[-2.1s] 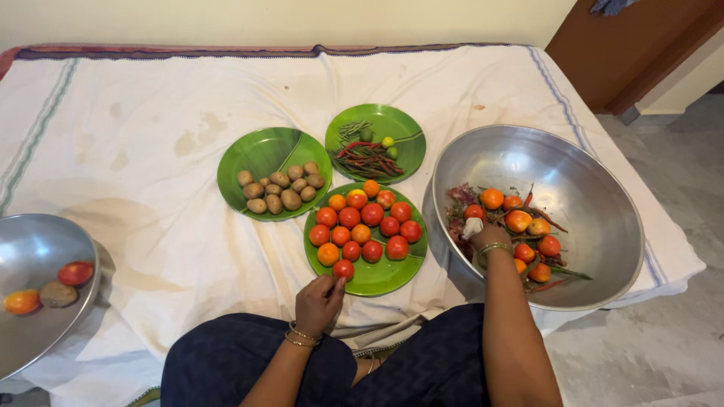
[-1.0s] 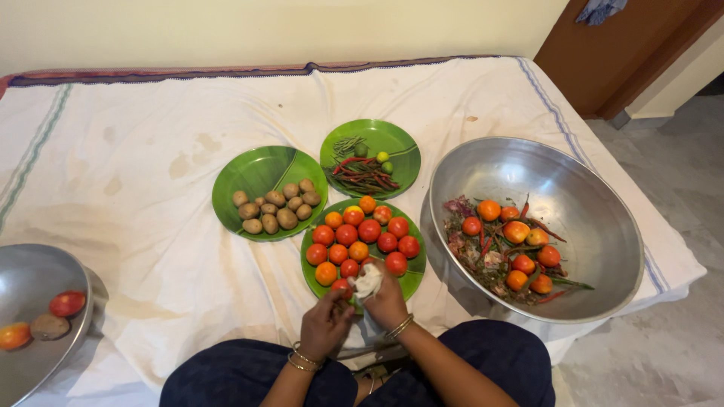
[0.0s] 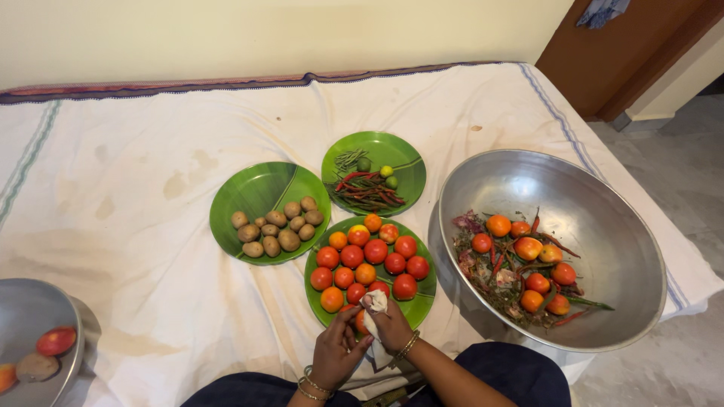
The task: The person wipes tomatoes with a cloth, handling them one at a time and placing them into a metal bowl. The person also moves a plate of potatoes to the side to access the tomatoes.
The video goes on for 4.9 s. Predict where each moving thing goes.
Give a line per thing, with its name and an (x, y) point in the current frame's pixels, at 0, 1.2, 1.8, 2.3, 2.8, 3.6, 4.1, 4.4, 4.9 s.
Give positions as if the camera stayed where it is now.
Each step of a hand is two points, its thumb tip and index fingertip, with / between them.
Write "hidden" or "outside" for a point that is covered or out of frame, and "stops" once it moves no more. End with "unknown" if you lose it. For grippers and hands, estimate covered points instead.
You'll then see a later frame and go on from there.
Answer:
orange-red tomato: (361, 322) (355, 307) (353, 318) (356, 308) (356, 319) (353, 311) stops
left hand: (371, 338)/(359, 307) (355, 319)/(350, 325) (363, 326)/(354, 327) (350, 319)/(350, 319) (366, 329)/(349, 331) (357, 321)/(342, 311) (365, 330)/(352, 301) (347, 316)/(347, 295) (361, 325)/(353, 307)
right hand: (367, 299)/(364, 311) (358, 304)/(358, 303) (363, 311)/(358, 304) (363, 299)/(360, 292) (362, 306)/(360, 309) (365, 303)/(362, 299) (359, 305)/(361, 313) (362, 301)/(362, 305) (358, 311)/(356, 304)

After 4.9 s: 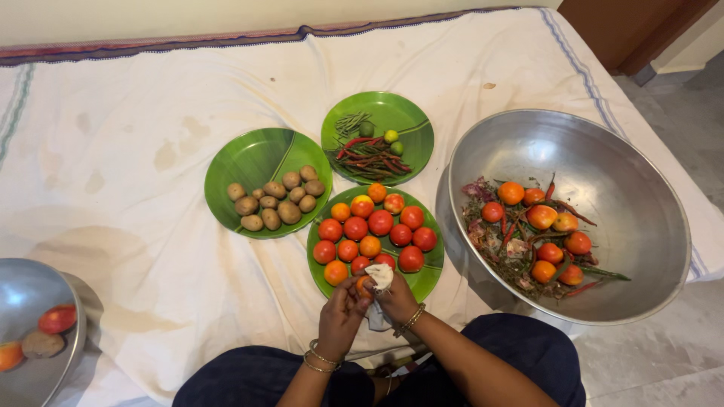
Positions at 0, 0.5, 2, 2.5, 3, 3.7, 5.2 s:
left hand: (368, 298)/(359, 280) (353, 292)/(360, 306) (366, 301)/(355, 285) (371, 307)/(359, 296) (366, 297)/(355, 284) (370, 294)/(357, 285) (359, 285)/(349, 263)
right hand: (364, 283)/(362, 276) (365, 285)/(360, 279) (357, 292)/(358, 276) (359, 292)/(362, 280) (360, 285)/(361, 261) (370, 265)/(364, 269) (371, 261)/(363, 260)

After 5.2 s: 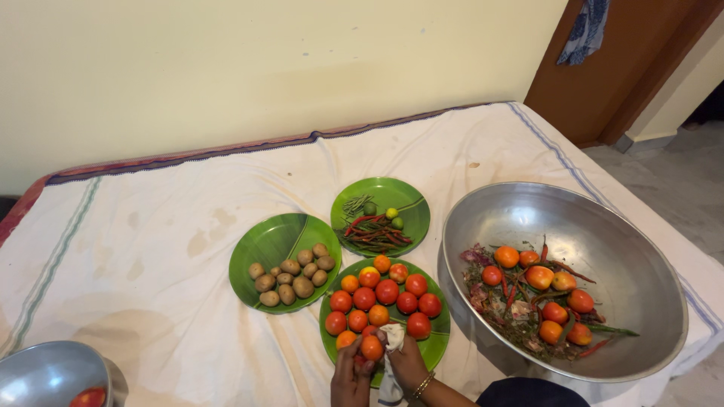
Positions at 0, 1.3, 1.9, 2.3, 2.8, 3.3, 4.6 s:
white wiping cloth: (391, 344) (394, 336) (393, 358) (401, 362) (415, 347) (419, 343) (518, 310)
orange-red tomato: (372, 347) (387, 360) (397, 394) (387, 361) (398, 355) (407, 349) (412, 345)
left hand: (370, 360)/(359, 338) (391, 377)/(373, 353) (400, 406)/(389, 375) (391, 384)/(380, 349) (408, 383)/(397, 341) (393, 372)/(394, 350) (359, 354)/(345, 328)
right hand: (380, 334)/(373, 334) (383, 334)/(384, 344) (388, 364)/(388, 358) (393, 379)/(395, 347) (421, 362)/(422, 329) (418, 357)/(420, 332) (531, 308)/(528, 303)

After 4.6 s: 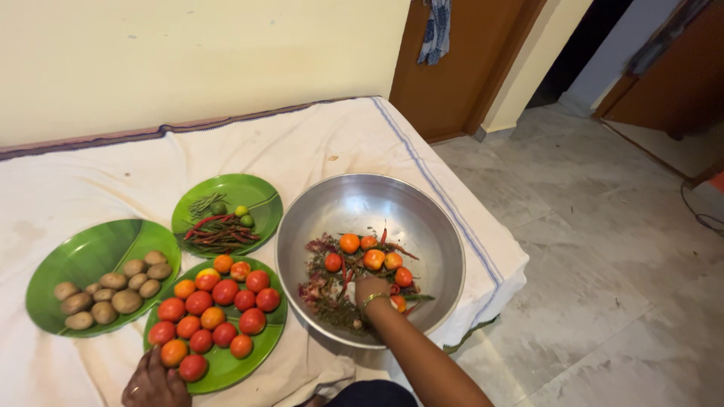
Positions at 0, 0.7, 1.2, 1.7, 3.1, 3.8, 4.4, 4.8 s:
white wiping cloth: (352, 293) (346, 291) (224, 351) (234, 350) (260, 343) (250, 397) (284, 397) (271, 403)
red tomato with yellow patch: hidden (354, 266) (292, 315) (212, 380) (234, 383) (228, 385) (273, 370) (258, 379)
left hand: (176, 367)/(157, 343) (171, 380)/(139, 363) (187, 398)/(178, 378) (215, 370)/(221, 353) (238, 382)/(253, 381) (218, 391)/(223, 387) (281, 370)/(266, 370) (265, 380)/(260, 372)
right hand: (361, 289)/(361, 286) (373, 265)/(359, 258) (203, 359)/(211, 351) (213, 353)/(212, 349) (241, 346)/(241, 349) (247, 355)/(228, 352) (298, 339)/(263, 346) (287, 364)/(259, 341)

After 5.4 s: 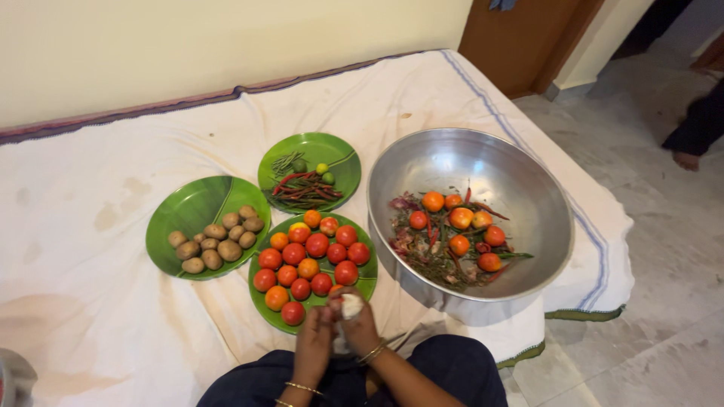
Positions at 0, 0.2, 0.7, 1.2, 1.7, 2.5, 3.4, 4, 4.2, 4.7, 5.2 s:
white wiping cloth: (351, 308) (370, 297) (367, 292) (363, 297) (369, 316) (366, 298) (368, 340) (305, 347) (295, 346) (343, 378) (294, 351)
red tomato with yellow patch: (353, 308) (349, 305) (346, 308) (352, 299) (356, 303) (353, 307) (350, 321) (294, 323) (290, 319) hidden hidden
left hand: (329, 312)/(334, 316) (350, 320)/(346, 316) (353, 321)/(337, 302) (342, 315)/(340, 316) (357, 323)/(340, 294) (347, 323)/(338, 290) (354, 320)/(348, 303) (265, 315)/(303, 304) (262, 315)/(292, 308) (316, 321)/(333, 309) (299, 317)/(324, 308)
right hand: (333, 304)/(335, 296) (357, 289)/(347, 295) (353, 286)/(348, 290) (341, 305)/(344, 291) (363, 284)/(351, 291) (355, 317)/(349, 300) (357, 300)/(346, 308) (283, 370)/(303, 298) (269, 364)/(303, 294) (282, 326)/(301, 281) (279, 350)/(285, 335)

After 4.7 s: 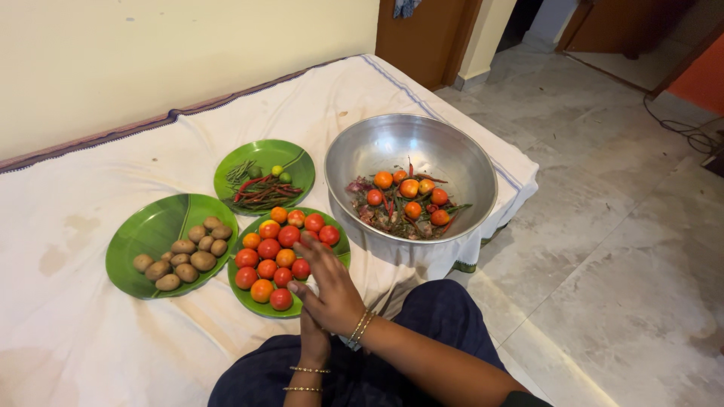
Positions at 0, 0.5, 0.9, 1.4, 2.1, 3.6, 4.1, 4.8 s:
white wiping cloth: (348, 341) (305, 311) (324, 290) (359, 320) (363, 261) hidden hidden hidden
red tomato with yellow patch: hidden hidden hidden (345, 296) (301, 285) (298, 292) stops
small red tomato: (374, 197) (374, 197) (374, 197) (374, 197) (374, 197) (373, 194) (374, 187) (375, 177)
left hand: (311, 297)/(323, 286) (294, 301)/(315, 287) (309, 298)/(324, 280) (336, 294)/(347, 283) (310, 290)/(294, 272) (386, 211)/(382, 191) (374, 212)/(372, 195) (387, 181)/(376, 163)
right hand: (291, 288)/(298, 245) (291, 314)/(294, 299) (310, 291)/(313, 280) (342, 254)/(340, 267) (352, 256)/(358, 261) (343, 266)/(349, 260) stops

